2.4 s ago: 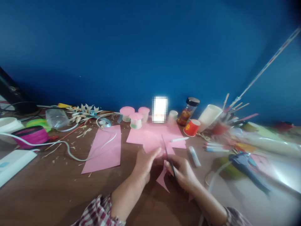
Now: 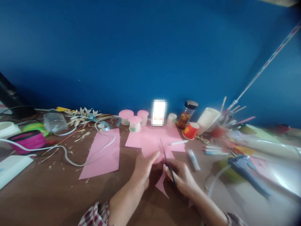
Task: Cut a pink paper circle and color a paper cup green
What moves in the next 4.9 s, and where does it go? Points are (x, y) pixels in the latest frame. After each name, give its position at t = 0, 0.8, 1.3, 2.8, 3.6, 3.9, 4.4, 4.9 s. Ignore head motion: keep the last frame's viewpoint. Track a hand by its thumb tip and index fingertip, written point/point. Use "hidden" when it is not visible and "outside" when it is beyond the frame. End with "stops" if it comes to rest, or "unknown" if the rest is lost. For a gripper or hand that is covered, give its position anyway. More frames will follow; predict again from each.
right hand: (163, 167)/(161, 167) (163, 168)/(161, 167) (163, 168)/(162, 169) stops

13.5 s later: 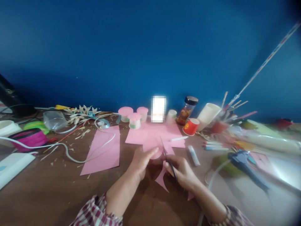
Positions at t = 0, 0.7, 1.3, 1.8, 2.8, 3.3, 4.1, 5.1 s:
right hand: (163, 163)/(162, 164) (163, 163)/(165, 167) (164, 162)/(162, 164) (165, 161)/(164, 165) (164, 163)/(166, 168) stops

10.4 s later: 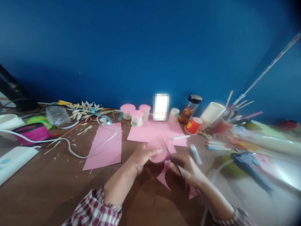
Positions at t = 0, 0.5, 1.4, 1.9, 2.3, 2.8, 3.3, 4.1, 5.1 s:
right hand: (169, 163)/(168, 166) (168, 163)/(174, 169) (168, 163)/(173, 169) (169, 163)/(171, 168) (168, 160)/(169, 164) (163, 160)/(161, 158) (162, 160)/(161, 160) (163, 160)/(162, 160) (165, 160)/(162, 159)

